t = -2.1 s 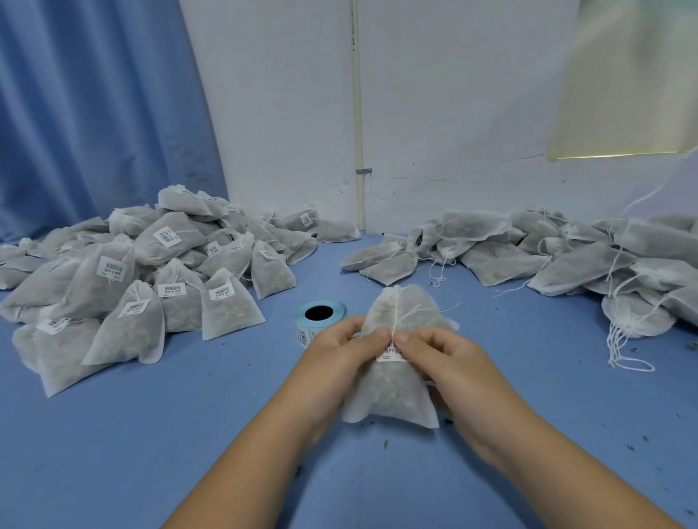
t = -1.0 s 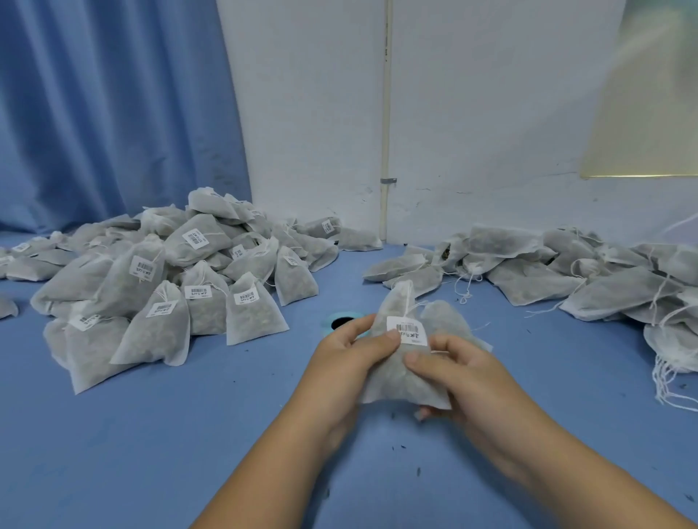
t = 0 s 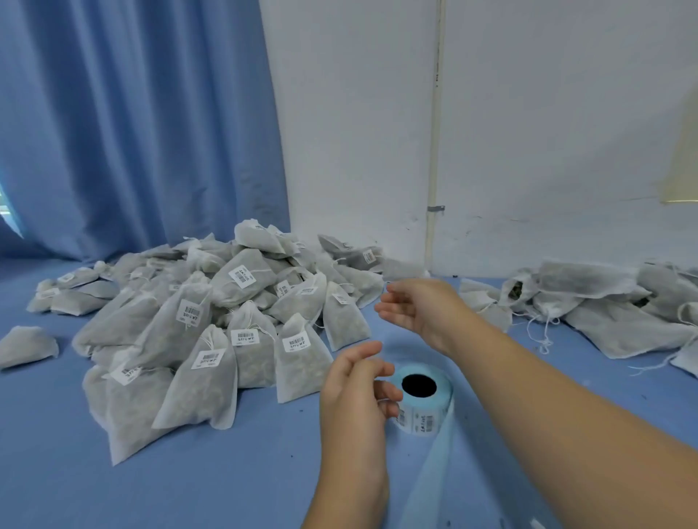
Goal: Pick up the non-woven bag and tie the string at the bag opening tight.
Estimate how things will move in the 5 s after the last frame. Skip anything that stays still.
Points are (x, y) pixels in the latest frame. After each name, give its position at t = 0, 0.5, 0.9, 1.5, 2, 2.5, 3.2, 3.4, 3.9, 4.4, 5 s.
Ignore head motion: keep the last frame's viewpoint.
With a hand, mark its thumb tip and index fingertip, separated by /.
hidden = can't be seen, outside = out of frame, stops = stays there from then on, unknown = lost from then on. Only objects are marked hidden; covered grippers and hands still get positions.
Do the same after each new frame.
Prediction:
left hand: (378, 366)/(389, 346) (569, 481)/(575, 459) outside/(660, 524) outside outside outside outside outside outside outside outside
right hand: (389, 289)/(385, 295) (591, 402)/(567, 393) outside outside outside outside outside outside outside outside outside

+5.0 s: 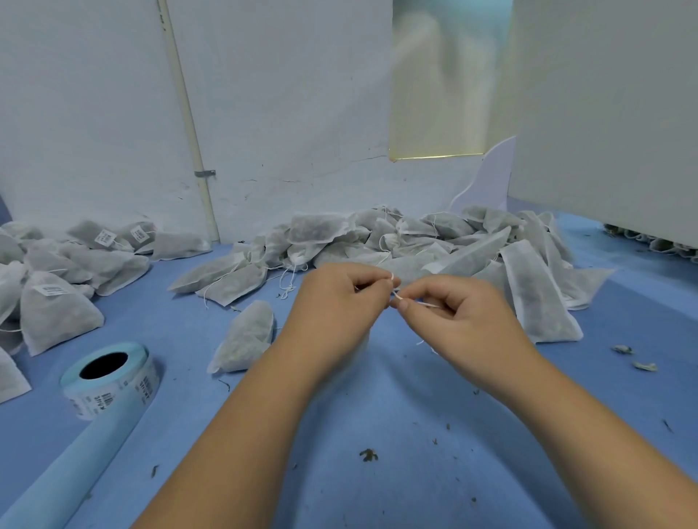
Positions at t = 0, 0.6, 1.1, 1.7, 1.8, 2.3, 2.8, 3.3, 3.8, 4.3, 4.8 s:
white non-woven drawstring bag: (356, 354) (344, 385) (347, 400) (354, 404) (354, 405) (352, 400) (354, 385) (355, 387) (350, 388) (356, 382) (367, 377)
left hand: (386, 282)/(405, 293) (396, 297)/(397, 312) (384, 299)/(382, 312) (395, 307)/(397, 326) (395, 308)/(400, 327) (410, 316)/(400, 329) (403, 292)/(396, 318) (401, 289)/(395, 309) (402, 296)/(411, 303) (396, 299)/(395, 325) (394, 292)/(396, 306)
right hand: (395, 300)/(392, 313) (414, 305)/(408, 313) (394, 307)/(391, 310) (399, 312)/(407, 325) (397, 313)/(404, 325) (411, 321)/(409, 334) (405, 301)/(407, 298) (401, 307)/(394, 311) (399, 305)/(397, 321) (400, 303)/(402, 318) (397, 305)/(399, 313)

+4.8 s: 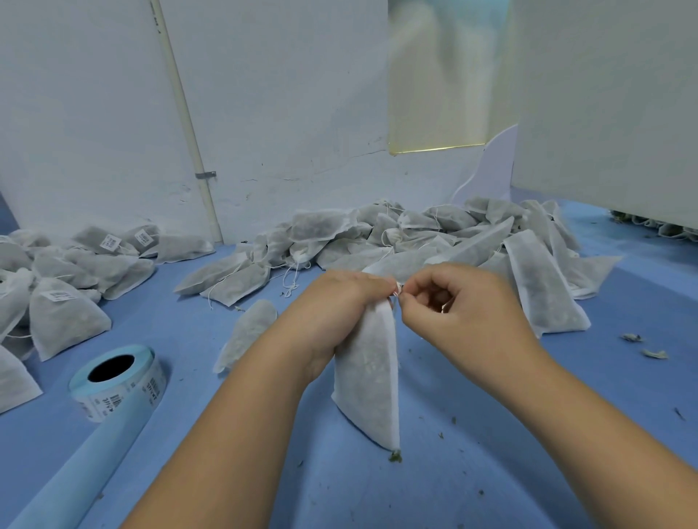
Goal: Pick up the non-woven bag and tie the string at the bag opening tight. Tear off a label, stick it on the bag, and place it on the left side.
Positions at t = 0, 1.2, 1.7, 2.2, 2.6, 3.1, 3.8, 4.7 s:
white non-woven drawstring bag: (370, 373) (357, 373) (343, 378) (340, 381) (331, 379) (345, 382) (365, 321) (40, 344)
left hand: (395, 287)/(397, 300) (398, 281)/(399, 298) (390, 286)/(387, 302) (389, 292)/(384, 308) (376, 290)/(371, 306) (375, 346)/(368, 351) (363, 274)/(368, 287) (24, 323)/(56, 312)
right hand: (398, 300)/(401, 308) (438, 272)/(445, 276) (407, 295)/(450, 295) (420, 274)/(429, 288) (411, 297)/(439, 309) (450, 265)/(466, 277) (387, 323)/(370, 308) (257, 441)/(230, 412)

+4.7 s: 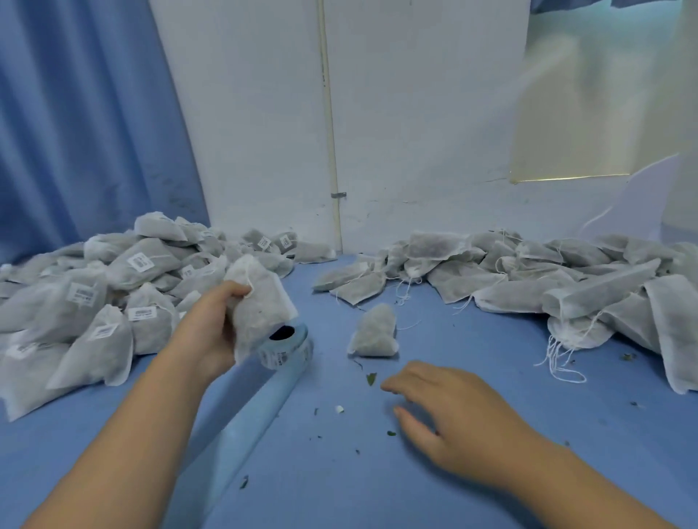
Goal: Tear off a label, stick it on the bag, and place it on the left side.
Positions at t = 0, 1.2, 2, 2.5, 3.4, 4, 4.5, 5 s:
white non-woven drawstring bag: (260, 305) (217, 369) (181, 338) (195, 374) (203, 374) (209, 378) (210, 379) (260, 371)
blue roll of barcode labels: (285, 344) (282, 342) (284, 339) (281, 337) (256, 337) stops
white barcode label: hidden hidden (264, 380) (264, 380) hidden hidden (275, 383) (319, 382)
left hand: (254, 290)/(269, 286) (220, 359)/(241, 352) (191, 326)/(221, 320) (205, 360)/(225, 361) (213, 364)/(234, 367) (219, 364)/(238, 367) (220, 365)/(245, 366) (251, 355)/(273, 347)
right hand: (393, 403)/(371, 379) (287, 345)/(294, 336) (273, 365)/(294, 332) (291, 351)/(303, 319) (261, 379)/(257, 385) (268, 383)/(255, 390) (272, 386)/(267, 393) (327, 380)/(330, 390)

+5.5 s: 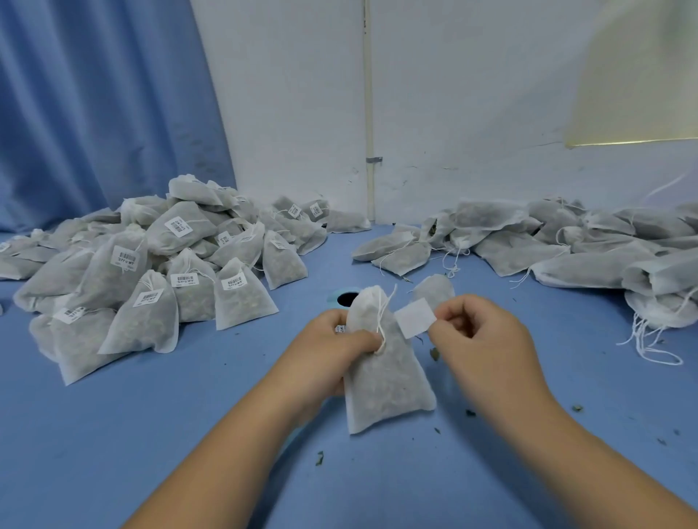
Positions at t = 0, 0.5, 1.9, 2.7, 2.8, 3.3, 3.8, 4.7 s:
white non-woven drawstring bag: (383, 364) (383, 365) (374, 362) (387, 365) (384, 360) (384, 353) (380, 347) (400, 354)
white barcode label: (414, 319) (407, 331) (420, 333) (415, 326) (424, 323) (411, 324) (396, 331) (401, 328)
left hand: (383, 344)/(375, 330) (383, 335)/(373, 313) (367, 330)/(363, 339) (389, 352)/(387, 332) (380, 343)/(378, 325) (382, 341)/(378, 318) (397, 333)/(382, 316) (399, 331)/(402, 323)
right hand: (433, 327)/(432, 329) (420, 336)/(417, 338) (445, 344)/(437, 348) (437, 338)/(418, 324) (447, 335)/(432, 323) (417, 333)/(412, 320) (408, 340)/(391, 338) (399, 332)/(404, 312)

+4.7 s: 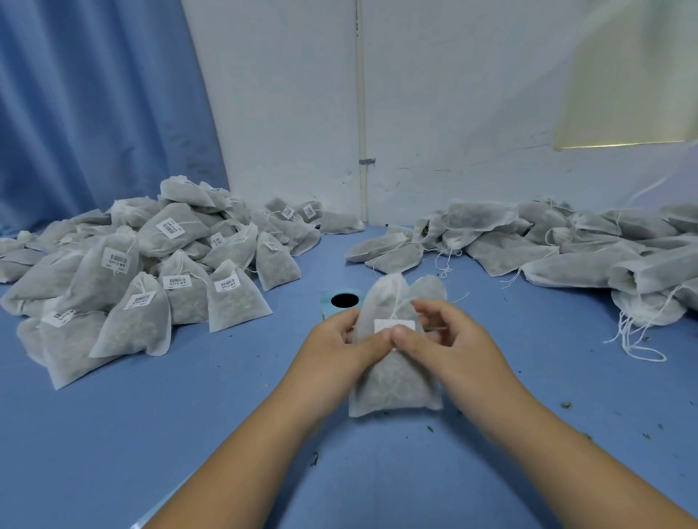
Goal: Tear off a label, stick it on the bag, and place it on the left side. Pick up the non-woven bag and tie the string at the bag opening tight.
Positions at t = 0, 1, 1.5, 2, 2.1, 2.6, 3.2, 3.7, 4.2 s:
white non-woven drawstring bag: (394, 354) (389, 326) (297, 157) (294, 217) stops
white barcode label: (395, 328) (391, 305) (307, 152) (300, 220) stops
white non-woven drawstring bag: (654, 272) (654, 272) (654, 272) (654, 272) (654, 272) (654, 272) (689, 249) (561, 313) (532, 308)
left hand: (392, 331)/(395, 324) (306, 281)/(319, 287) (268, 289)/(277, 287) (349, 325)/(364, 325) (370, 345)/(385, 350) (510, 311)/(533, 320) (520, 327)/(543, 332) (561, 339)/(546, 270) (512, 328)/(519, 282)
right hand: (392, 332)/(397, 313) (376, 311)/(369, 320) (288, 181)/(290, 184) (370, 266)/(364, 269) (405, 286)/(398, 288) (598, 328)/(583, 329) (645, 271)/(643, 274) (588, 307)/(577, 303) (598, 298)/(569, 314)

